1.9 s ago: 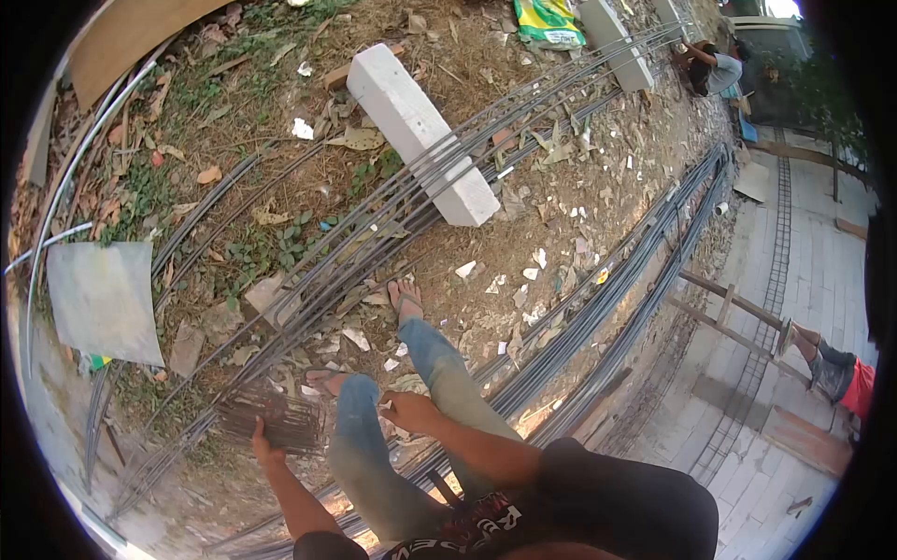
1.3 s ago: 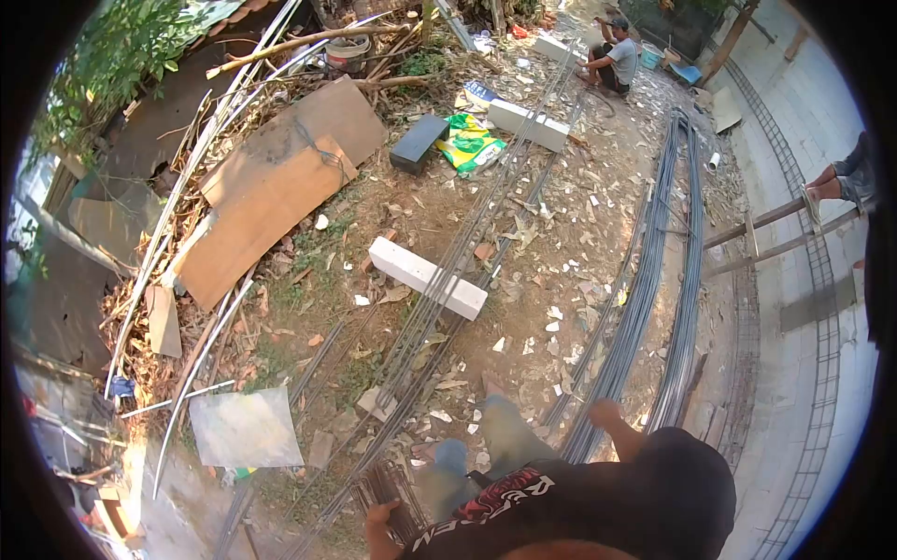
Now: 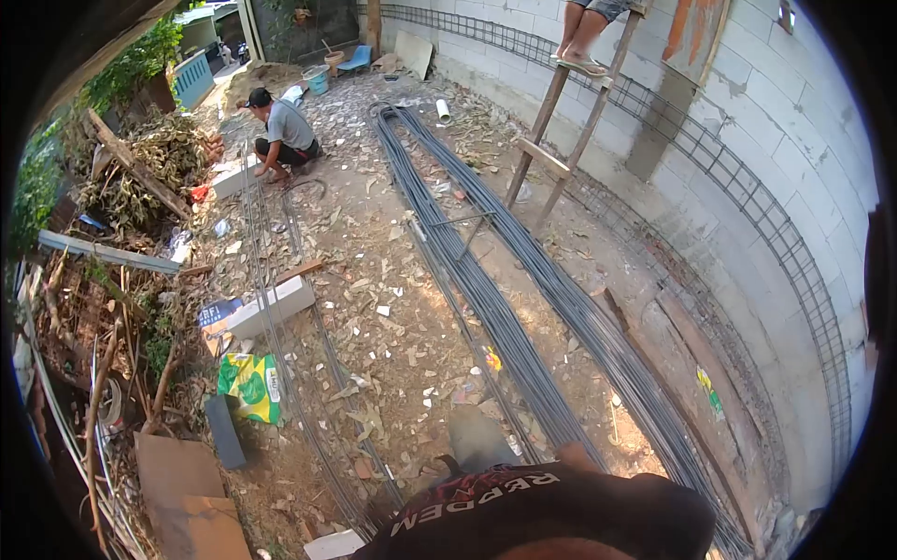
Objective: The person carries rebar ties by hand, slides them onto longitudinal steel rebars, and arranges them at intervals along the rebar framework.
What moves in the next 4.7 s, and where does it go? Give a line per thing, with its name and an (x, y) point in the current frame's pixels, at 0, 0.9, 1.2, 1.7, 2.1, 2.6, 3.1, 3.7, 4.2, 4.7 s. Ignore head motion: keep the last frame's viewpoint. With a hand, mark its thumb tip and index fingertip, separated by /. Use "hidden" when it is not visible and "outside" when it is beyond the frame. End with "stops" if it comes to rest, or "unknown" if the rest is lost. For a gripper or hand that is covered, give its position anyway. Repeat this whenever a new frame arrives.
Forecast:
bundle of rectangular rebar ties: hidden hidden (297, 254) (306, 189) (303, 164) (299, 129) (310, 112) (300, 101) (294, 101) (277, 94)
left hand: (408, 488)/(409, 485) (330, 316)/(334, 331) (308, 251)/(312, 258) (311, 188)/(312, 195) (312, 161)/(318, 165) (305, 126)/(308, 132) (317, 107)/(317, 116) (305, 98)/(308, 101) (295, 98)/(298, 103) (285, 88)/(285, 91)
right hand: (557, 452)/(558, 455) (454, 212)/(456, 215) (430, 241)/(431, 244) (405, 141)/(407, 144) (387, 125)/(388, 128) (371, 103)/(370, 105) (375, 89)/(374, 90) (355, 76)/(355, 77) (334, 70)/(334, 71) (297, 70)/(297, 71)

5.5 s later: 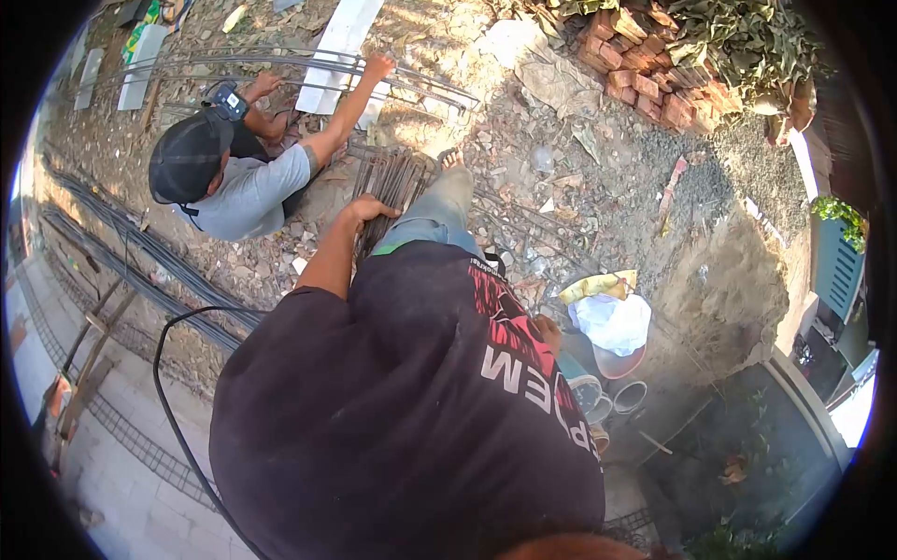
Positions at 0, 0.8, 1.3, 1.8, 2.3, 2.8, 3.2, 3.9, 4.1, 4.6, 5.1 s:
bundle of rectangular rebar ties: (387, 189) (432, 128) (482, 132) (491, 130) (485, 128) (484, 127) (481, 126) (472, 119) stops
left hand: (398, 214)/(388, 213) (465, 142)/(448, 146) (506, 139)/(501, 141) (508, 134)/(503, 137) (501, 131)/(494, 137) (500, 128)/(493, 135) (497, 129)/(490, 135) (494, 125)/(488, 131) (493, 120)/(486, 127) (489, 119)/(480, 126) (486, 124)/(471, 127)
right hand: (541, 316)/(540, 313) (526, 51)/(529, 59) (488, 84)/(501, 88) (497, 90)/(508, 100) (494, 91)/(505, 98) (494, 91)/(504, 97) (488, 89)/(500, 95) (477, 83)/(489, 86) (475, 77)/(482, 76) (481, 96)/(466, 100) (479, 98)/(469, 99)

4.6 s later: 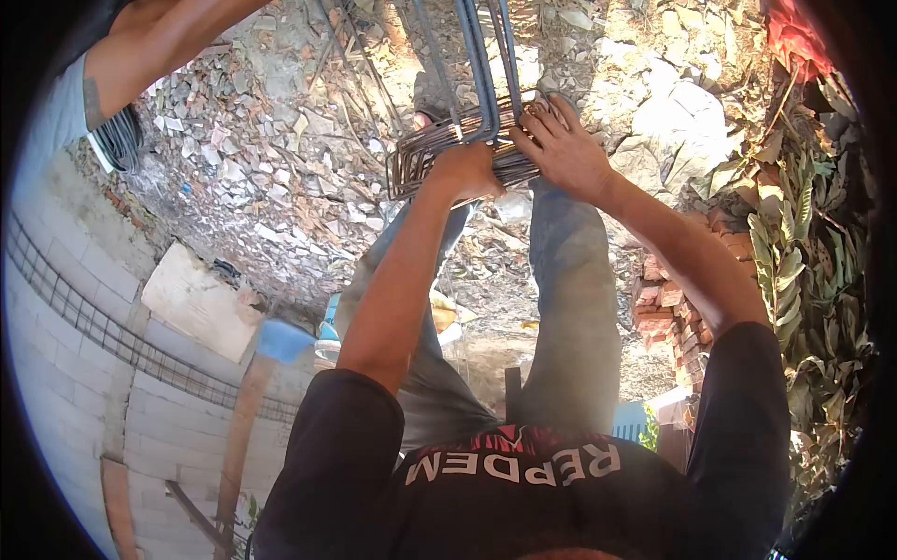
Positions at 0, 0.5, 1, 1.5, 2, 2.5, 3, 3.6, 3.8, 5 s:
bundle of rectangular rebar ties: (474, 154) (474, 146) (475, 155) (474, 156) (467, 153) (467, 150) (464, 154) (475, 127) (463, 118) (466, 113)
left hand: (498, 197)/(479, 174) (486, 189)/(467, 157) (464, 175)/(445, 145) (443, 174)/(440, 146) (440, 151)/(439, 121) (450, 163)/(441, 132) (432, 174)/(424, 136) (439, 130)/(442, 102) (420, 120)/(422, 93) (419, 115)/(425, 90)
right hand: (542, 156)/(515, 131) (535, 150)/(521, 136) (540, 151)/(519, 133) (531, 154)/(513, 134) (519, 144)/(498, 124) (524, 153)/(499, 137) (517, 145)/(497, 126) (535, 125)/(512, 108) (524, 113)/(505, 95) (529, 107)/(517, 81)

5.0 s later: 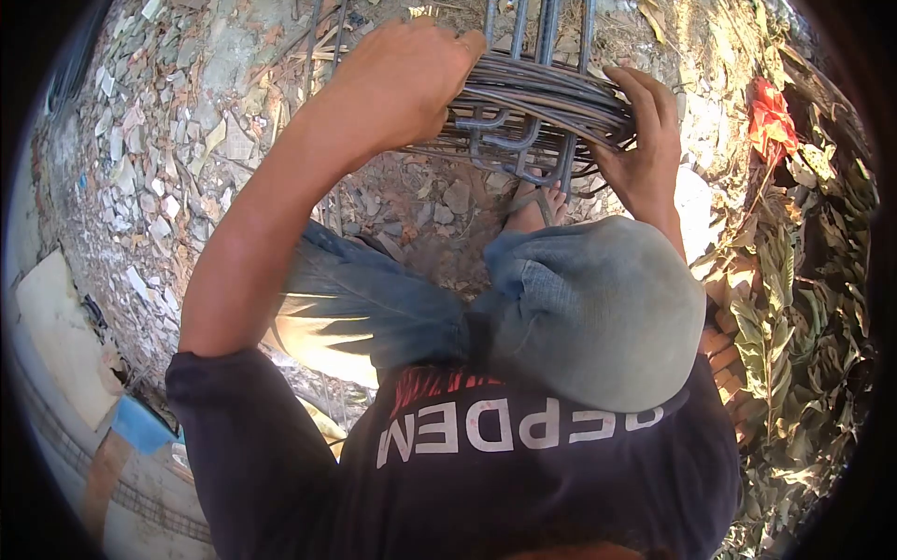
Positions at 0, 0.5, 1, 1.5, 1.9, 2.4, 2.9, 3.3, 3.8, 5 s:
bundle of rectangular rebar ties: (507, 106) (511, 99) (515, 102) (513, 103) (513, 105) (518, 102) (519, 102) (519, 101) (529, 92) (550, 2)
left hand: (426, 91)/(457, 52) (432, 85)/(464, 38) (436, 91)/(466, 48) (451, 87)/(455, 64) (449, 91)/(456, 67) (446, 97)/(455, 69) (465, 97)/(472, 62) (466, 115)/(470, 71) (476, 109)/(492, 56) (497, 3)/outside
right hand: (591, 129)/(618, 70) (587, 169)/(584, 173) (590, 167)/(575, 166) (603, 174)/(587, 179) (602, 167)/(587, 172) (555, 184)/(542, 165) (574, 172)/(551, 166) (577, 154)/(538, 156) (573, 150)/(549, 156) (583, 61)/(572, 59)

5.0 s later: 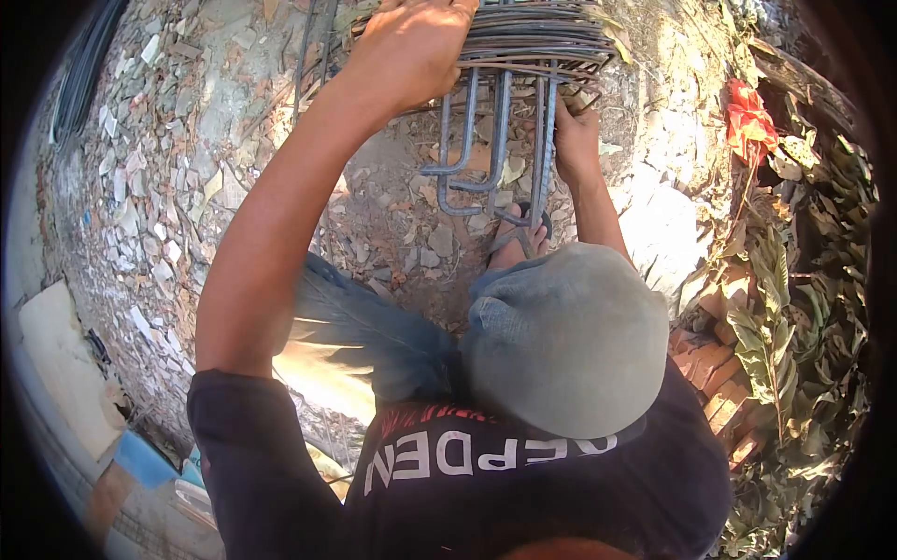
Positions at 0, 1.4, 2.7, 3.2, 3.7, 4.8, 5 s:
bundle of rectangular rebar ties: (502, 42) outside outside outside stops
left hand: (451, 51)/(462, 8) outside outside outside outside outside outside
right hand: (545, 95)/(536, 94) (564, 20)/outside outside (632, 9)/(621, 15) (624, 14)/(627, 13) (595, 14)/(602, 5) (602, 5)/outside

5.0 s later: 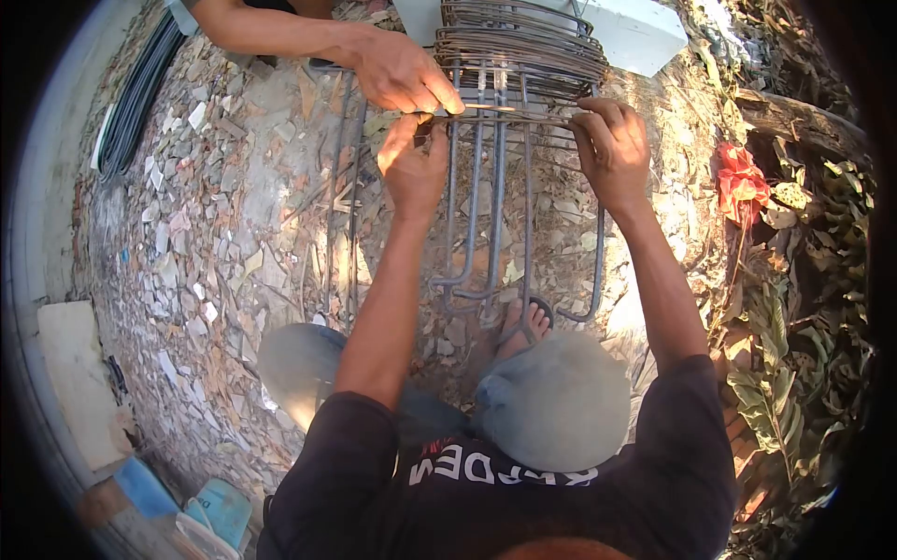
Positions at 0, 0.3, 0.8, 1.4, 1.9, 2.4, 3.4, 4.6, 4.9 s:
few thin rectangular rebar ties: (510, 123) (524, 135) (538, 143) (539, 141) (532, 162) (523, 116) (523, 118) (508, 106) (493, 103)
left hand: (437, 127)/(427, 114) (445, 138)/(444, 126) (452, 137)/(463, 120) (459, 138)/(468, 121) (461, 130)/(443, 116) (435, 78)/(417, 94) (433, 98)/(440, 92) (413, 86)/(429, 88) (405, 79)/(412, 94)
right hand: (576, 124)/(581, 117) (604, 69)/(617, 55) (621, 161)/(621, 146) (612, 160)/(618, 163) (622, 172)/(614, 162) (608, 104)/(596, 116) (609, 104)/(609, 97) (618, 92)/(607, 94) (588, 79)/(578, 91)

